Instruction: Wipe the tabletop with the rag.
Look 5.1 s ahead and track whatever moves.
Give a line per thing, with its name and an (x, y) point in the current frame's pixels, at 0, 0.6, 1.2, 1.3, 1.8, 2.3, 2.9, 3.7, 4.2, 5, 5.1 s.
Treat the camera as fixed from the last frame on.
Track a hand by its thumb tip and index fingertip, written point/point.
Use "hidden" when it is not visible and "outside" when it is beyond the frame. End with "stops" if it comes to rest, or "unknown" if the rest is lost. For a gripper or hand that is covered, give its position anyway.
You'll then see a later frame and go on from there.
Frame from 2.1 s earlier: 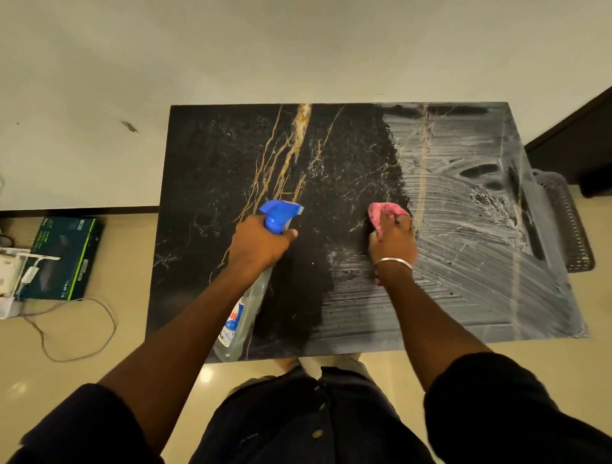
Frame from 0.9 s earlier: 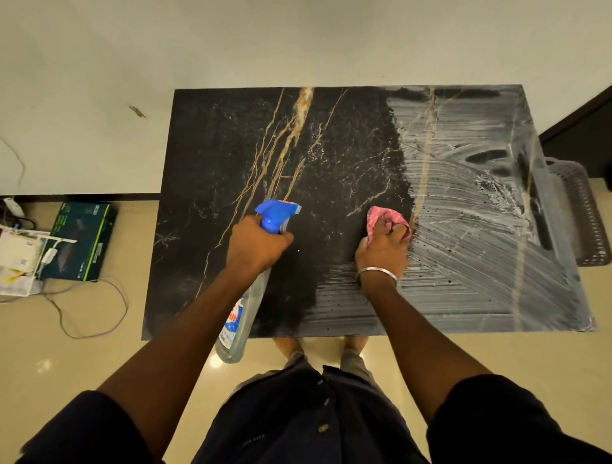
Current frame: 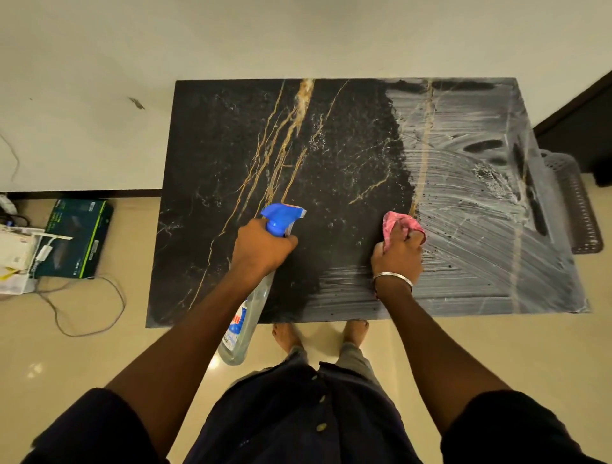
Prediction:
clear spray bottle with blue nozzle: (260, 290) (256, 301) (250, 308) (252, 308) (297, 296) (324, 287) (366, 285) (356, 267) (346, 239) (363, 223) (362, 221)
pink checked rag: (401, 225) (361, 245) (302, 266) (298, 269) (428, 271) (362, 262) (472, 248) (474, 223) (386, 212) (388, 201) (386, 200)
left hand: (291, 237)/(281, 231) (287, 244)/(276, 238) (280, 252)/(270, 245) (283, 252)/(273, 245) (333, 246)/(323, 238) (356, 234)/(341, 228) (394, 234)/(379, 226) (384, 217)/(371, 209) (379, 194)/(371, 190) (390, 179)/(381, 179) (390, 177)/(380, 175)
right hand: (378, 246)/(399, 227) (348, 271)/(362, 247) (290, 299)/(300, 269) (284, 304)/(292, 271) (412, 302)/(426, 277) (357, 295)/(362, 261) (455, 273)/(467, 251) (462, 245)/(473, 225) (382, 244)/(382, 217) (386, 229)/(384, 204) (385, 230)/(382, 205)

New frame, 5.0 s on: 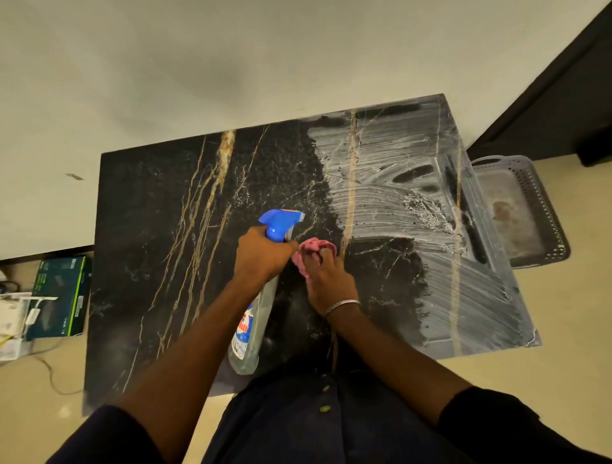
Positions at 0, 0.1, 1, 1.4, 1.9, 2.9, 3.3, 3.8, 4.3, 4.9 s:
clear spray bottle with blue nozzle: (266, 296) (265, 293) (252, 272) (258, 268) (250, 263) (254, 235) (257, 231) (252, 223) (250, 218) (250, 209)
pink checked rag: (313, 252) (310, 251) (315, 223) (403, 200) (306, 206) (337, 175) (369, 161) (352, 152) (308, 147) (383, 133)
left hand: (291, 244)/(283, 244) (291, 242)/(283, 240) (277, 222)/(265, 215) (282, 218)/(274, 213) (272, 213)/(262, 207) (276, 190)/(269, 183) (279, 186)/(273, 180) (272, 178)/(262, 173) (270, 173)/(261, 169) (268, 164)/(260, 162)
right hand: (313, 282)/(310, 255) (312, 282)/(308, 256) (317, 253)/(315, 226) (390, 225)/(403, 205) (309, 232)/(309, 207) (333, 200)/(339, 175) (356, 184)/(370, 167) (347, 175)/(356, 155) (303, 171)/(309, 150) (374, 153)/(386, 139)

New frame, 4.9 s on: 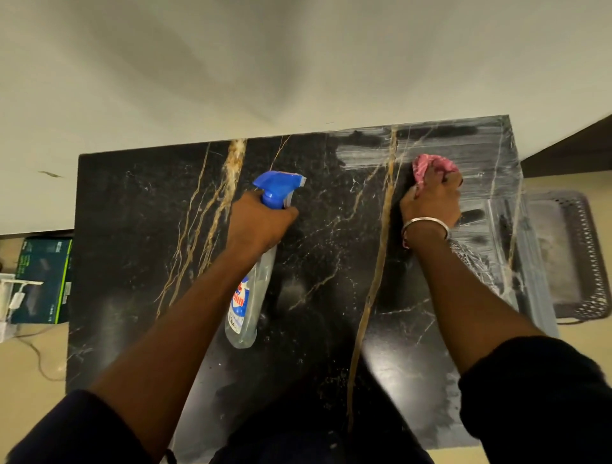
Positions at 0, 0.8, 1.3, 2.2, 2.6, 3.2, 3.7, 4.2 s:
clear spray bottle with blue nozzle: (264, 265) (250, 248) (241, 256) (279, 347) (323, 321) (360, 241) (362, 254) (384, 269)
pink checked rag: (432, 166) (433, 132) (274, 141) (389, 279) (438, 177) (495, 119) (414, 141) (509, 156)
left hand: (290, 209)/(279, 204) (276, 195)/(268, 188) (267, 197)/(253, 191) (341, 286)/(321, 277) (367, 248)/(350, 248) (394, 174)/(380, 176) (394, 186)/(380, 185) (417, 197)/(406, 201)
right hand: (417, 190)/(433, 173) (421, 154)/(431, 139) (273, 183)/(270, 146) (396, 259)/(372, 247) (428, 200)/(434, 180) (489, 145)/(497, 124) (403, 172)/(407, 142) (495, 183)/(505, 160)

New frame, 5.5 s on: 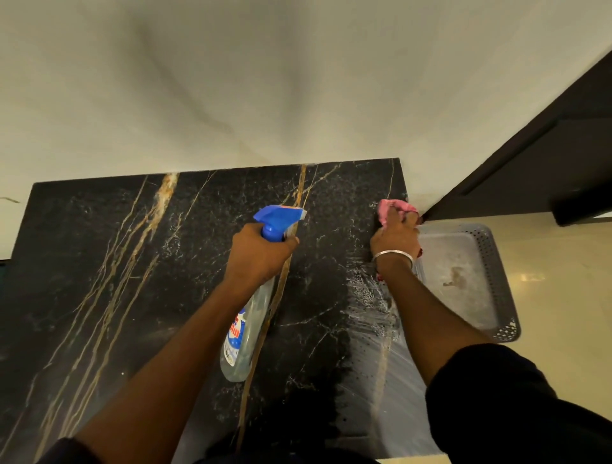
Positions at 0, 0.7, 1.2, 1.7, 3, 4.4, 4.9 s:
clear spray bottle with blue nozzle: (260, 297) (262, 303) (255, 321) (260, 333) (247, 377) (243, 458) outside
pink checked rag: (395, 210) (415, 226) (315, 252) (424, 254) (343, 289) (405, 319) (351, 335)
left hand: (291, 238)/(282, 236) (295, 243)/(285, 241) (288, 258)/(276, 253) (298, 270)/(288, 271) (288, 310)/(278, 315) (285, 381)/(276, 386) (287, 396)/(277, 400)
right hand: (382, 231)/(394, 212) (404, 249)/(413, 229) (312, 277)/(313, 249) (412, 275)/(423, 254) (336, 317)/(347, 293) (402, 346)/(407, 322) (346, 361)/(355, 334)

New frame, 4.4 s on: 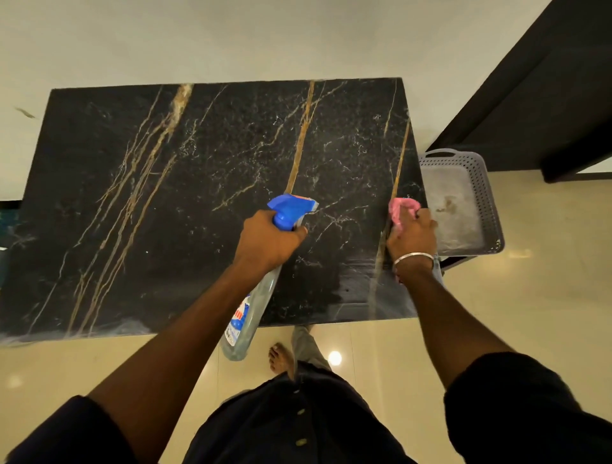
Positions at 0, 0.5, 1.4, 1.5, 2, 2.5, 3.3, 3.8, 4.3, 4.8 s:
clear spray bottle with blue nozzle: (265, 285) (266, 296) (268, 310) (269, 312) (269, 321) (270, 334) (293, 300) (309, 263) (323, 244) (331, 279)
pink checked rag: (403, 209) (354, 219) (383, 230) (344, 238) (393, 258) (315, 278) (444, 268) (437, 247) (396, 219) (420, 246)
left hand: (301, 226)/(292, 230) (303, 236)/(294, 239) (307, 248)/(297, 248) (307, 249)/(297, 250) (308, 259)/(297, 259) (311, 275)/(302, 272) (339, 245)/(328, 244) (352, 208)/(339, 210) (369, 189)/(362, 183) (386, 233)/(379, 229)
right hand: (399, 231)/(405, 213) (349, 241)/(358, 220) (378, 251)/(389, 232) (339, 262)/(349, 239) (383, 278)/(395, 258) (307, 308)/(313, 281) (426, 284)/(447, 274) (420, 263)/(442, 246) (397, 193)/(398, 187) (446, 220)/(406, 213)

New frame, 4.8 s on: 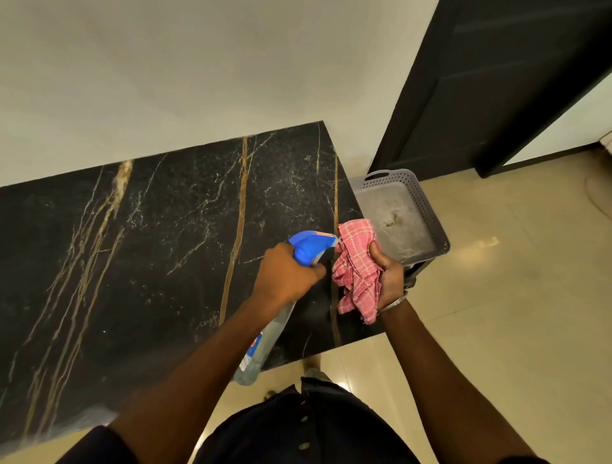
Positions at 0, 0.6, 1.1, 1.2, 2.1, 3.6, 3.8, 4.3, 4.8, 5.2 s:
clear spray bottle with blue nozzle: (278, 319) (288, 349) (276, 340) (273, 335) (294, 312) (281, 238) (285, 248) (283, 253) (264, 220) (205, 208)
pink checked rag: (357, 268) (386, 299) (371, 281) (364, 262) (369, 296) (335, 205) (350, 244) (344, 231) (312, 132) (289, 127)
left hand: (320, 265)/(312, 263) (343, 290)/(330, 275) (318, 277)/(304, 273) (312, 273)/(300, 271) (330, 257)/(320, 254) (304, 191)/(295, 193) (311, 201)/(300, 200) (304, 207)/(295, 209) (284, 178)/(274, 177) (225, 161)/(215, 165)
right hand: (368, 242)/(342, 240) (389, 279)/(390, 268) (378, 308)/(368, 284) (376, 284)/(365, 268) (379, 318)/(367, 300) (344, 213)/(332, 206) (363, 257)/(347, 244) (345, 247)/(342, 232) (314, 144)/(316, 138) (285, 137)/(294, 129)

